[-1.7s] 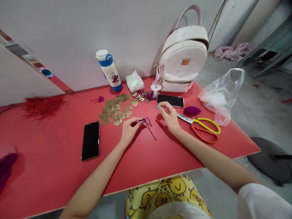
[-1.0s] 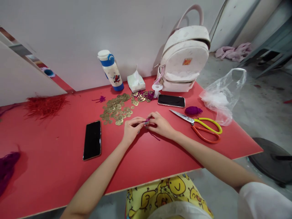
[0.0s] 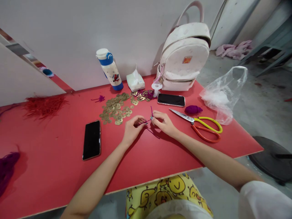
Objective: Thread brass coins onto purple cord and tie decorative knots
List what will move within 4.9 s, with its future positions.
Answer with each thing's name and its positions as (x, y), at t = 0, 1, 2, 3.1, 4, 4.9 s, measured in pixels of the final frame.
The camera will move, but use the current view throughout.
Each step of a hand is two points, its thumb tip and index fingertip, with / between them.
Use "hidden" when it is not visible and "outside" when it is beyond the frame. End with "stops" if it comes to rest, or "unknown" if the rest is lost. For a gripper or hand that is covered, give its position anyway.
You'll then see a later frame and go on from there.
purple cord with threaded brass coins: (149, 122) (144, 121) (145, 120) (148, 125) (141, 124) (147, 122)
left hand: (146, 124)/(145, 121) (144, 120)/(145, 122) (145, 122)/(146, 122) (148, 124)/(148, 125) (141, 118)/(142, 119) (144, 121)/(147, 120)
right hand: (151, 117)/(157, 125) (145, 126)/(145, 128) (147, 121)/(148, 125) (150, 117)/(153, 125) (145, 128)/(142, 129) (152, 115)/(149, 118)

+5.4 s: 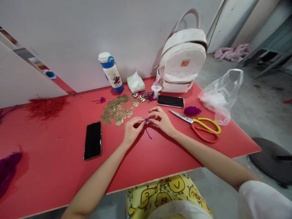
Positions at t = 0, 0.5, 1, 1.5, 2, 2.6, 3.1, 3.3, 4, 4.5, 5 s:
right hand: (149, 118)/(147, 119) (147, 121)/(148, 121) (150, 116)/(150, 117) (151, 117)/(151, 118) (146, 123)/(146, 123) (145, 128)/(144, 127) (144, 123)/(146, 124) (149, 116)/(150, 123) (157, 108)/(154, 115) (143, 128)/(145, 126) (146, 124)/(147, 126)

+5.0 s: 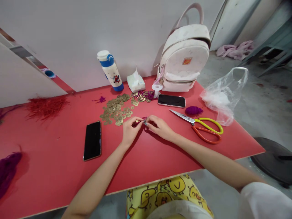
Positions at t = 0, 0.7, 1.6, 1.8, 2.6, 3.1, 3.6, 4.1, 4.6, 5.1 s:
purple cord with threaded brass coins: (145, 120) (145, 122) (145, 124) (148, 126) (144, 127) (143, 125) (146, 125) (148, 124) stops
right hand: (146, 124)/(148, 126) (145, 126)/(146, 131) (146, 124)/(146, 128) (145, 124)/(148, 128) (145, 130)/(143, 133) (147, 125)/(143, 126) (148, 124)/(144, 126) (151, 117)/(149, 120) stops

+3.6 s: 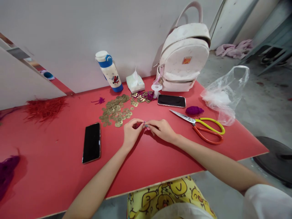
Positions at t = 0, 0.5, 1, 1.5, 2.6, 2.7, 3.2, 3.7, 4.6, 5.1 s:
right hand: (148, 125)/(143, 127) (151, 117)/(149, 121) (151, 118)/(148, 122) (151, 117)/(149, 120) (149, 119)/(150, 120) (149, 118)/(150, 120) (150, 120)/(151, 121) (151, 117)/(151, 117) (146, 126)/(147, 126) (146, 125)/(148, 127)

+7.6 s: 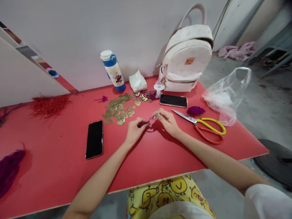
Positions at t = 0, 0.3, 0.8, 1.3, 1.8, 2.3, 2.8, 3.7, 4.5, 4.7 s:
purple cord with threaded brass coins: (149, 122) (151, 122) (148, 120) (147, 121) (150, 121) (150, 121) (144, 119) stops
left hand: (148, 125)/(149, 125) (149, 123)/(150, 123) (147, 120)/(149, 125) (147, 118)/(148, 125) (147, 120)/(149, 119) (149, 121)/(147, 123) (144, 116)/(141, 117) (141, 116)/(139, 117) stops
right hand: (156, 114)/(155, 120) (155, 112)/(155, 116) (149, 120)/(150, 119) (152, 118)/(151, 119) (158, 114)/(153, 116) (155, 114)/(152, 119) stops

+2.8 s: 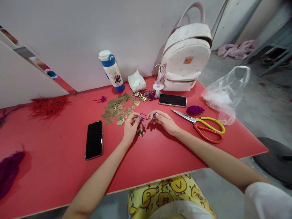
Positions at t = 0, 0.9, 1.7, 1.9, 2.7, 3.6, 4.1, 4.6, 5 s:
purple cord with threaded brass coins: (143, 119) (142, 119) (141, 119) (141, 118) (146, 120) (146, 120) (147, 122) (147, 123) (149, 123)
left hand: (143, 116)/(140, 117) (140, 116)/(137, 117) (139, 116)/(137, 117) (139, 116)/(138, 117) (146, 120)/(146, 120) (148, 124)/(147, 126) (147, 122)/(146, 123) (148, 122)/(148, 123) (149, 123)/(148, 125)
right hand: (155, 113)/(151, 120) (154, 116)/(151, 124) (153, 115)/(151, 123) (154, 114)/(152, 122) (154, 113)/(153, 120) (149, 122)/(147, 123) (149, 121)/(147, 122) (148, 124)/(148, 126) (151, 117)/(154, 124)

